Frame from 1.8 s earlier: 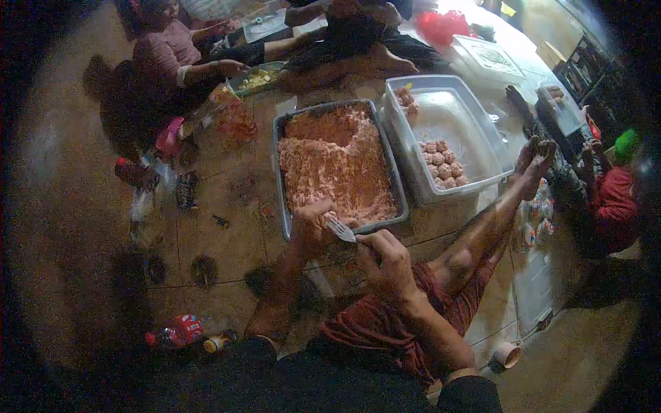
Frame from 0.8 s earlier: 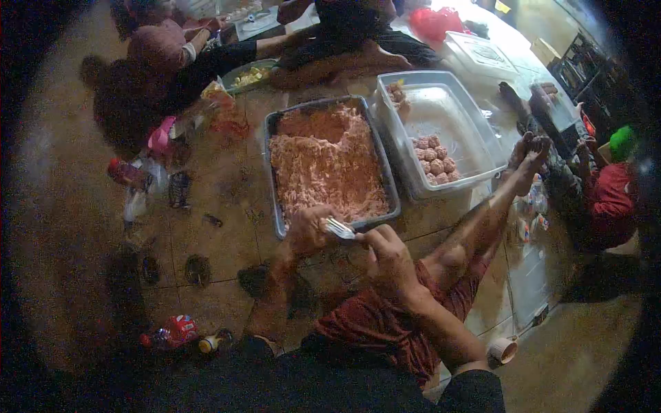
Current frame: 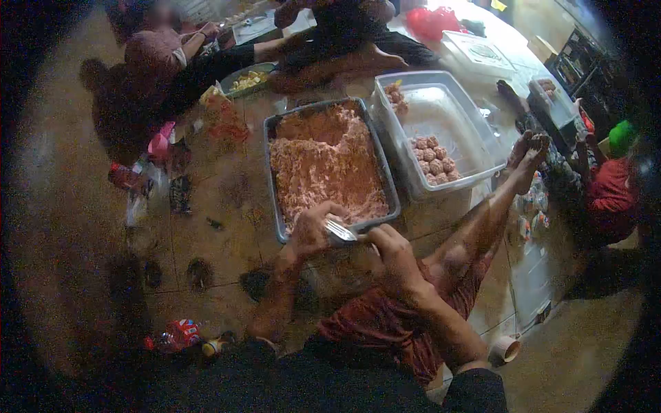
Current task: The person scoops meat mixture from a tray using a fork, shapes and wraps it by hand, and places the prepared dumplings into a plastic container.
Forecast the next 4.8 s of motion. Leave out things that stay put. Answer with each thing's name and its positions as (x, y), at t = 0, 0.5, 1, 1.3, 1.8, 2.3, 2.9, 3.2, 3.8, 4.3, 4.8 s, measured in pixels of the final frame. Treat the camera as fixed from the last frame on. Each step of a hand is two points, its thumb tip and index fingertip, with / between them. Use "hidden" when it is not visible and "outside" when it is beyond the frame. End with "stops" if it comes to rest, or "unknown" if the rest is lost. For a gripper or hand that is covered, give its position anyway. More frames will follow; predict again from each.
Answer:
metal fork: (346, 233) (363, 215) (343, 227) (345, 215) (357, 202) (357, 199) (357, 199) (357, 199) (344, 196) hidden hidden
meat dumpling: (328, 222) (323, 220) (326, 218) (318, 214) (399, 189) (457, 171) (454, 174) (456, 173) (462, 173) stops
left hand: (345, 237)/(337, 224) (343, 225)/(334, 215) (340, 227)/(335, 211) (342, 232)/(330, 206) (337, 219)/(345, 198) (346, 250)/(345, 249) (349, 250)/(348, 248) (360, 260)/(358, 253) (363, 264)/(364, 252) (367, 256)/(361, 253) (361, 266)/(359, 256)
right hand: (371, 245)/(369, 236) (381, 235)/(381, 227) (365, 241)/(364, 234) (366, 229)/(363, 220) (381, 196)/(381, 179) (461, 160)/(461, 159) (458, 159)/(462, 172) (447, 147)/(451, 147) (357, 197)/(361, 197) (379, 142)/(374, 126) (368, 176)/(366, 166)

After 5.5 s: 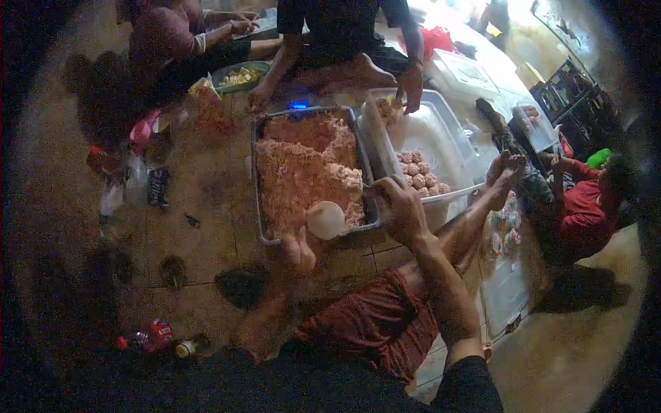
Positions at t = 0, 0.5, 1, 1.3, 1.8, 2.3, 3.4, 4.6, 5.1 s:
metal fork: (366, 186) (357, 199) (346, 206) (344, 205) (327, 227) (325, 236) (337, 217) hidden (325, 226)
round wrapper dumpling: (325, 220) (290, 222) (277, 216) (293, 208) (307, 216) (310, 224) (299, 222) (263, 225) (257, 226)
left hand: (300, 222)/(318, 216) (280, 212)/(294, 205) (249, 200)/(279, 192) (258, 193)/(293, 186) (265, 195)/(316, 186) (276, 197)/(325, 199) (269, 205)/(306, 198) (230, 209)/(269, 204) (226, 211)/(263, 207)
right hand: (378, 195)/(374, 188) (373, 208)/(373, 204) (359, 209)/(359, 206) (356, 212)/(353, 207) (342, 241)/(336, 228) (346, 252)/(334, 232) (358, 233)/(355, 220) (369, 232)/(360, 222) (347, 224)/(342, 216)

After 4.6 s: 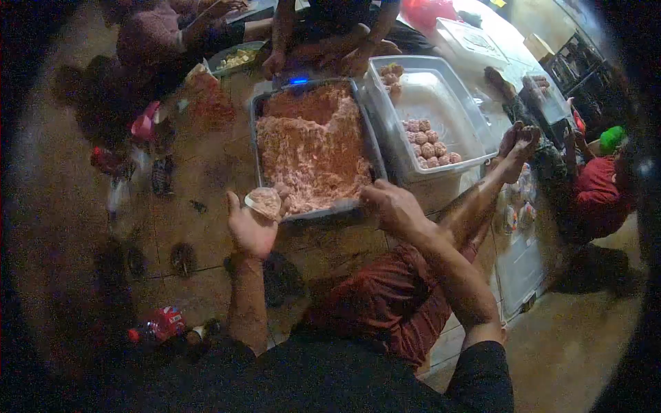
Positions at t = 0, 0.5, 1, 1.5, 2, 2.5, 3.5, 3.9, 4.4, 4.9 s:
metal fork: hidden (330, 201) (318, 198) (321, 181) (313, 211) (340, 202) (345, 205) (351, 204) (349, 209) (351, 210)
round wrapper dumpling: (264, 203) (259, 205) (265, 211) (287, 198) (297, 195) (306, 204) (308, 189) (303, 192) (312, 204) (308, 195)
left hand: (230, 190)/(270, 182) (227, 192)/(265, 185) (236, 193)/(273, 187) (253, 183)/(286, 173) (261, 178)/(299, 167) (278, 175)/(319, 180) (334, 199)/(333, 187) (335, 209)/(330, 197) (333, 220)/(324, 194) (338, 221)/(325, 189)
right hand: (376, 205)/(366, 195) (352, 197)/(347, 190) (331, 188)/(327, 180) (340, 187)/(337, 175) (333, 224)/(323, 206) (364, 213)/(360, 200) (356, 217)/(351, 208) (359, 225)/(351, 216) (356, 230)/(349, 227) (358, 239)/(353, 221)

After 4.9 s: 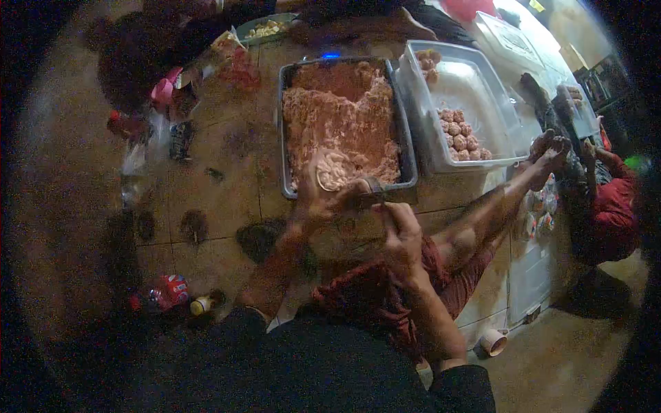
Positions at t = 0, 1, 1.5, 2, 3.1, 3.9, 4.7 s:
metal fork: (377, 193) (366, 202) (366, 197) (354, 191) (354, 191) (377, 176) (368, 195)
round wrapper dumpling: (334, 172) (320, 171) (323, 165) (332, 177) (338, 184) stops
left hand: (363, 204)/(352, 169) (353, 185)/(341, 163) (341, 176)/(338, 155) (337, 193)/(337, 172) (356, 190)/(354, 175) (366, 186)/(352, 178) (364, 197)/(353, 184)
right hand: (380, 225)/(377, 205) (376, 232)/(367, 217) (380, 222)/(382, 206) (378, 210)/(375, 197) (389, 202)/(393, 196) (398, 198)/(401, 194) (392, 212)/(394, 208)

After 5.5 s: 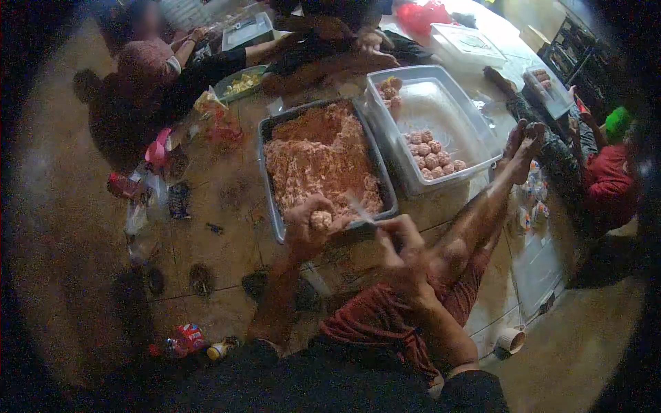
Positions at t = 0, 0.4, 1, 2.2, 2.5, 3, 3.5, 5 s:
metal fork: (364, 214) (343, 220) (380, 202) (368, 194) (368, 194) (363, 192) (355, 189) hidden
round wrapper dumpling: (321, 220) (325, 213) (333, 212) (455, 155) stops
left hand: (342, 220)/(332, 210) (344, 216)/(333, 208) (331, 223)/(336, 194) (294, 222)/(319, 208) (272, 204)/(335, 186) (260, 214)/(324, 194) (247, 217)/(305, 195) (367, 264)/(369, 255)
right hand: (377, 232)/(378, 228) (368, 234)/(370, 228) (344, 218)/(341, 187) (452, 140)/(455, 145) (422, 166)/(424, 167) (387, 201)/(391, 194) (374, 193)/(378, 184) (369, 180)/(374, 177)

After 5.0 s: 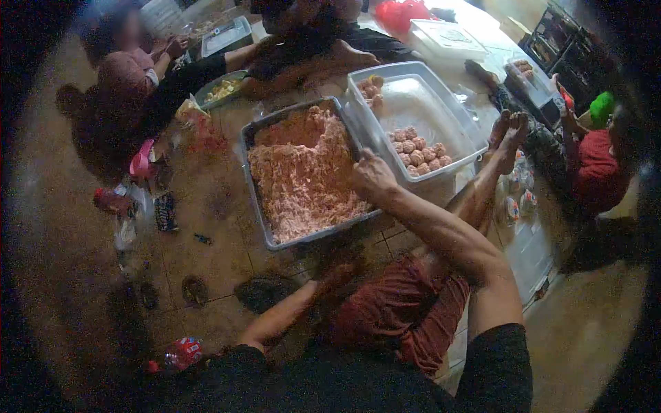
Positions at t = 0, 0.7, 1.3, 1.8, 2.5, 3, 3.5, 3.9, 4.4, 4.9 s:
metal fork: hidden (360, 191) (347, 187) (324, 229) (345, 201) (344, 207) (324, 229) (319, 222) (329, 214) (315, 202)
round wrapper dumpling: hidden (350, 261) (322, 201) (294, 221) (282, 236) (298, 226) (300, 229) (305, 231) (304, 232) (310, 232)
left hand: (358, 264)/(360, 255) (347, 266)/(344, 251) (291, 208)/(309, 191) (258, 203)/(301, 185) (247, 221)/(285, 213) (260, 212)/(304, 204) (263, 216)/(309, 203) (266, 217)/(310, 206) (267, 214)/(304, 204) (308, 223)/(324, 207)
right hand: (355, 180)/(360, 177) (360, 188)/(361, 184) (365, 195)/(360, 189) (357, 241)/(343, 223) (367, 198)/(362, 192) (369, 210)/(364, 201) (348, 237)/(331, 225) (356, 227)/(341, 219) (352, 223)/(348, 214) (333, 224)/(333, 206)

